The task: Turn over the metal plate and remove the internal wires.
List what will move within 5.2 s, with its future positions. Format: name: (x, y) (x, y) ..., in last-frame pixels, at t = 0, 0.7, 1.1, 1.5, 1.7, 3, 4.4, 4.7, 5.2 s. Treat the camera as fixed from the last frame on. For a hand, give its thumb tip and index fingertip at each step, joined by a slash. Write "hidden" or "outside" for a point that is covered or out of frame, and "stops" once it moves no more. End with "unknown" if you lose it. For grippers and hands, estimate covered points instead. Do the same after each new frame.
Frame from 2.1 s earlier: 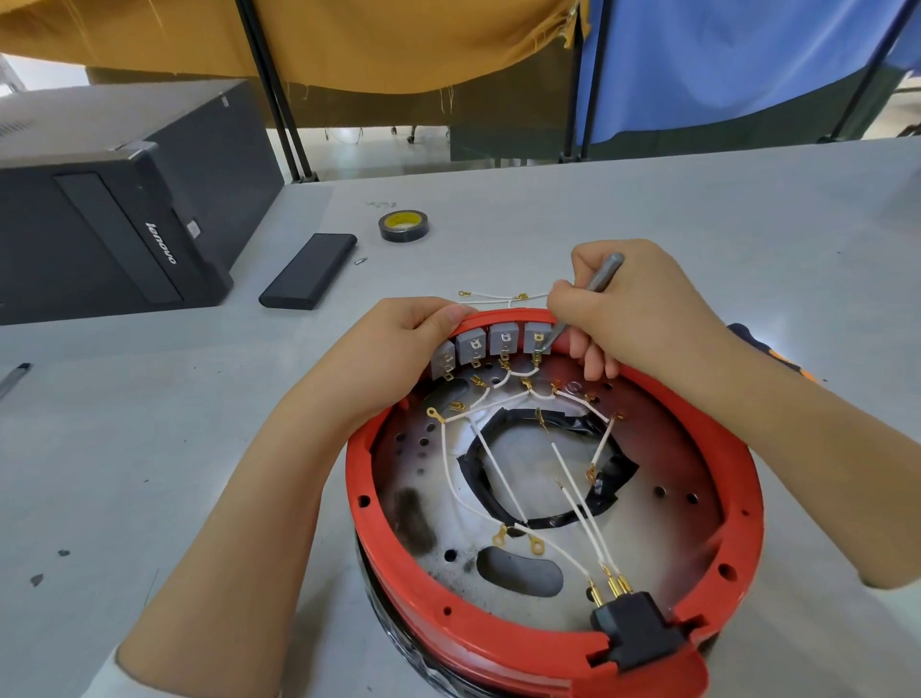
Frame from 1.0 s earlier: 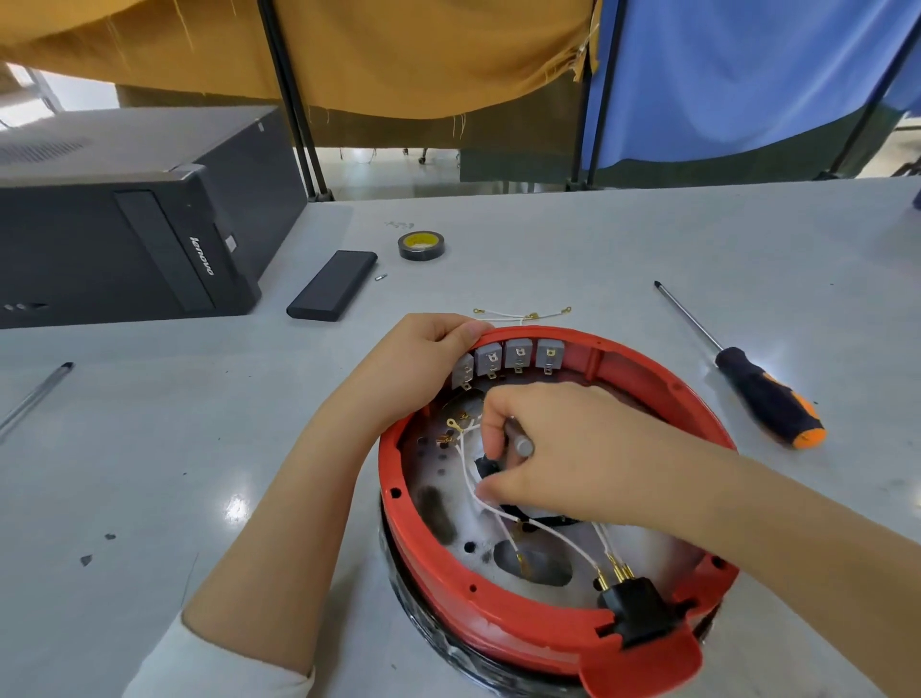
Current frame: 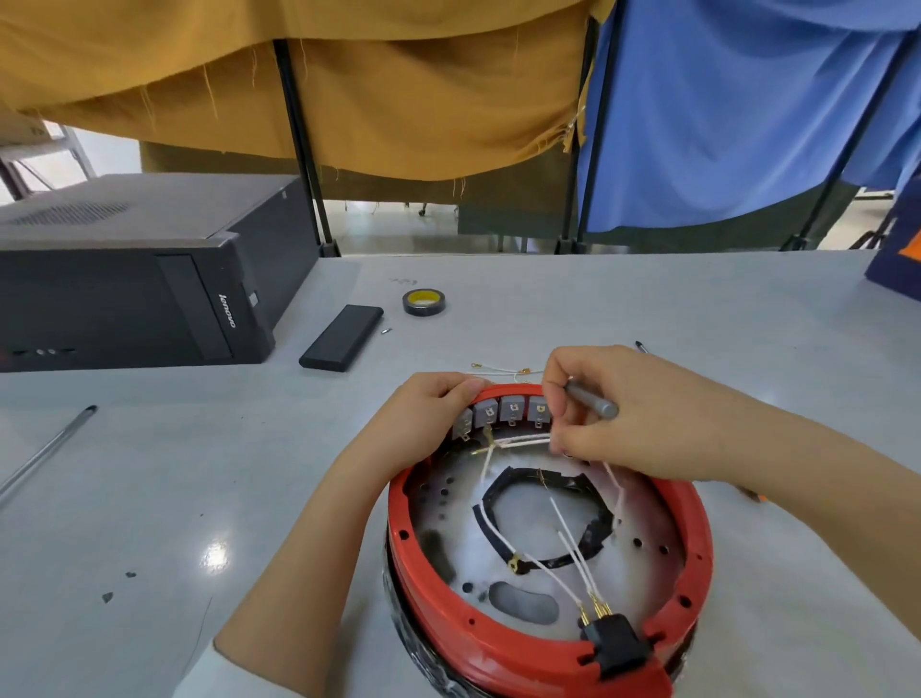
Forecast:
round metal plate with red rim: (548, 530) (549, 536) (549, 536) (549, 536) (547, 535) (546, 517) (552, 561) (555, 558) (560, 554)
slim silver precision screwdriver: (587, 397) (622, 374) (602, 445) (651, 395) (681, 347) (581, 331) (571, 366) (577, 362) (570, 374)
short white wire harness with brass terminals: (521, 439) (555, 416) (532, 429) (541, 414) (546, 358) (518, 371) (489, 364) stops
left hand: (481, 375)/(502, 391) (556, 406)/(529, 429) (525, 419)/(521, 415) (490, 428)/(491, 430) (491, 439)/(493, 440) (491, 381)/(505, 363) (448, 437)/(442, 394) (517, 414)/(532, 387) (507, 414)/(536, 389)
right hand: (553, 428)/(551, 419) (565, 398)/(578, 388) (582, 455)/(584, 462) (614, 415)/(627, 407) (607, 365)/(647, 355) (541, 342)/(556, 337) (533, 330)/(527, 389) (524, 349)/(561, 375) (522, 366)/(560, 386)

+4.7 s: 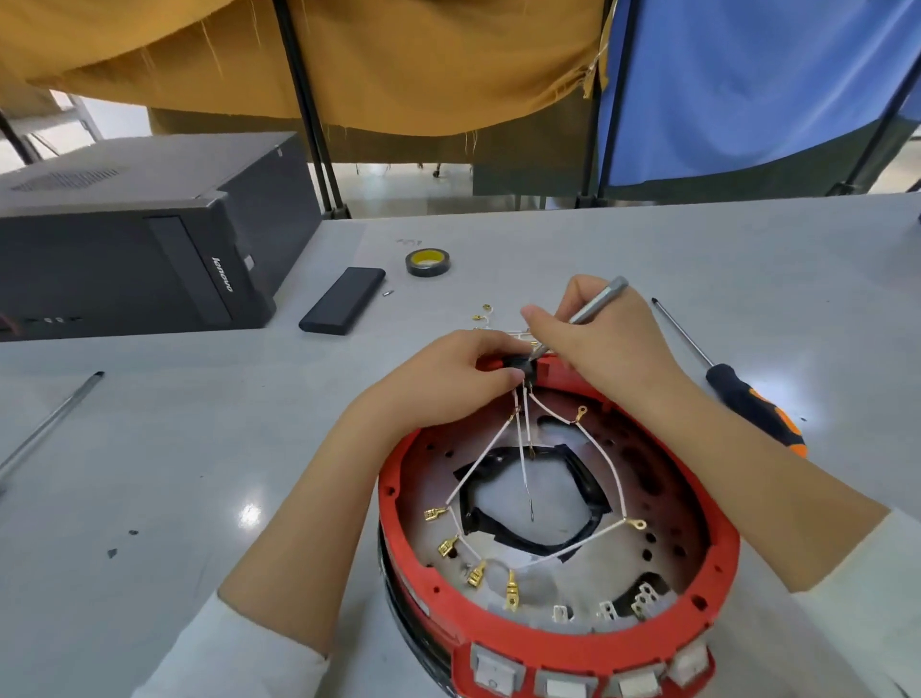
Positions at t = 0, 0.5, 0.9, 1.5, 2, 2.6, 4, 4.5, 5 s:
slim silver precision screwdriver: (580, 317) (572, 329) (571, 328) (572, 328) (571, 329) (554, 313) (532, 312) (554, 316) (553, 313)
right hand: (523, 304)/(563, 330) (520, 322)/(561, 343) (510, 321)/(558, 342) (514, 313)/(565, 342) (528, 320)/(565, 346) (524, 323)/(547, 333) (513, 323)/(533, 329) (526, 320)/(550, 331) (527, 321)/(548, 332)

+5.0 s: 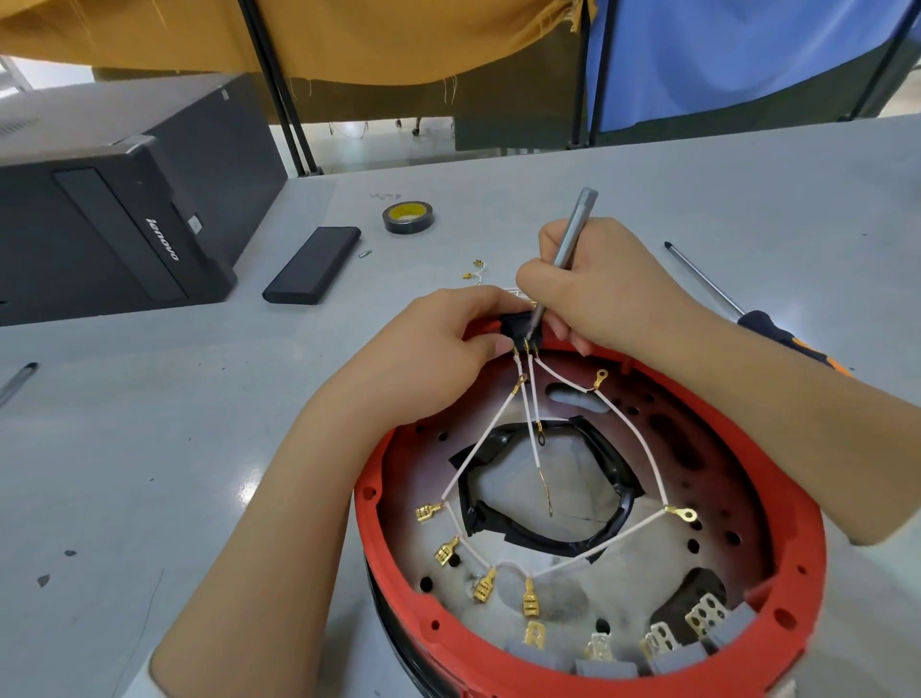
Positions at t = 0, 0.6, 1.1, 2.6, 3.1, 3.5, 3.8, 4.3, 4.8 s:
round metal plate with red rim: (583, 511) (577, 509) (581, 508) (575, 505) (575, 499) (578, 492) (584, 494) (578, 501) (580, 503)
slim silver precision screwdriver: (561, 259) (549, 257) (522, 270) (570, 396) (631, 332) (564, 192) (515, 224) (555, 276) (550, 278)
short white wire with brass terminals: (535, 397) (535, 397) (535, 397) (518, 447) (590, 476) (545, 258) (522, 286) hidden hidden
right hand: (529, 272)/(557, 283) (520, 265)/(541, 298) (505, 280)/(530, 310) (534, 441)/(550, 400) (623, 487)/(621, 368) (544, 258)/(556, 225) (468, 232)/(498, 245) (514, 227)/(547, 294) (497, 233)/(551, 291)

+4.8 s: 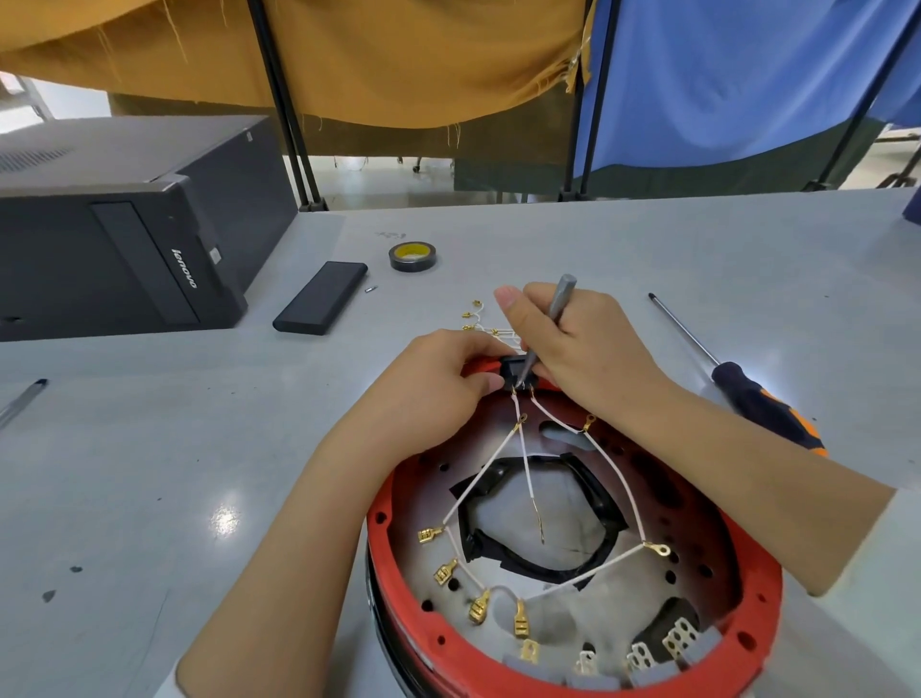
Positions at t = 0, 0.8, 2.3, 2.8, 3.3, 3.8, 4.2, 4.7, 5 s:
slim silver precision screwdriver: (547, 328) (523, 319) (559, 275) (531, 305) (594, 321) (574, 333) (552, 315) (564, 318) (564, 328)
short white wire with bare tip: (525, 463) (525, 463) (572, 317) (529, 339) hidden hidden hidden hidden hidden
right hand: (502, 286)/(548, 339) (489, 272)/(518, 332) (525, 297)/(557, 279) (503, 327)/(530, 307) (544, 268)/(557, 332) (524, 297)/(567, 344) (520, 294)/(556, 329) (523, 276)/(552, 336) (520, 295)/(561, 347)

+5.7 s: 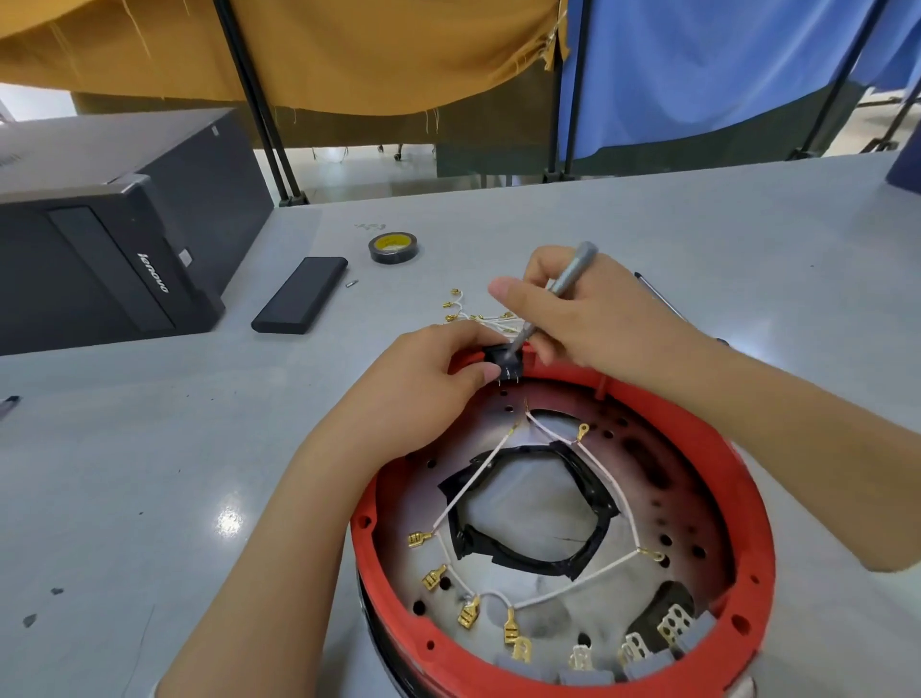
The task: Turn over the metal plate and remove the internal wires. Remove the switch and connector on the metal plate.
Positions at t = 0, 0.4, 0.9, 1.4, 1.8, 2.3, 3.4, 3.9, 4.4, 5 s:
slim silver precision screwdriver: (554, 292) (615, 445) (685, 339) (596, 224) (545, 302) (623, 354) hidden hidden hidden hidden
black power socket connector: (502, 361) (502, 361) (502, 361) (502, 361) (502, 361) (502, 361) (484, 373) (484, 369) (520, 369) (520, 370)
long white wire harness with ring and spade terminals: (515, 607) (515, 607) (538, 463) (493, 241) (476, 300) (494, 313) stops
left hand: (494, 363)/(514, 337) (491, 362)/(510, 337) (492, 362)/(514, 338) (492, 362)/(511, 337) (493, 361)/(516, 335) (491, 363)/(514, 344) (456, 363)/(461, 354) (459, 363)/(461, 356) (510, 362)/(494, 337) (493, 390)/(476, 371)
right hand: (489, 274)/(527, 311) (562, 549)/(573, 492) (609, 403)/(676, 366) (548, 252)/(585, 221) (515, 324)/(529, 304) (636, 346)/(603, 342) (505, 399)/(509, 358) (492, 379)/(501, 347) (531, 370)/(530, 360) (532, 367)/(527, 348)

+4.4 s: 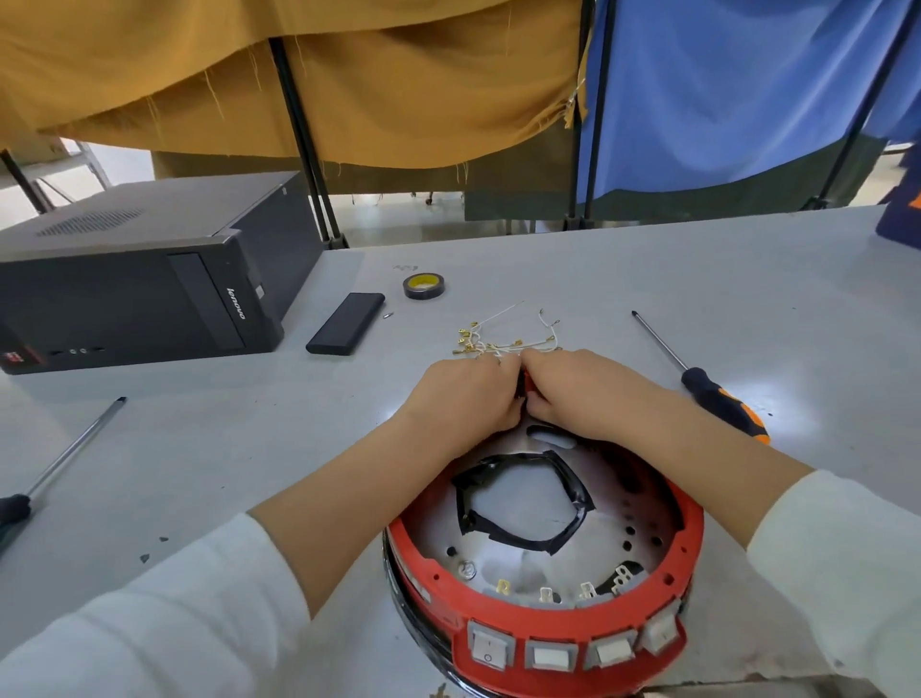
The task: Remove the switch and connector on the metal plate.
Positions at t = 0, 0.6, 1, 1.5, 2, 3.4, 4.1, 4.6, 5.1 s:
round metal plate with red rim: (540, 518) (539, 523) (538, 522) (542, 528) (544, 527) (531, 525) (507, 523) (495, 558) (502, 555)
black power socket connector: (522, 386) (523, 386) (502, 382) (500, 378) (520, 327) (479, 366) stops
left hand: (515, 379)/(503, 359) (501, 403)/(487, 386) (478, 389)/(486, 374) (476, 390)/(488, 383) (465, 390)/(502, 359) (441, 403)/(481, 387) (423, 417)/(405, 317) (421, 424)/(438, 360) (482, 410)/(488, 384)
right hand: (532, 387)/(532, 379) (533, 385)/(530, 369) (490, 396)/(497, 353) (487, 382)/(502, 353) (503, 337)/(529, 325) (496, 370)/(461, 365) (538, 390)/(498, 377) (500, 416)/(494, 394) (500, 421)/(501, 402)

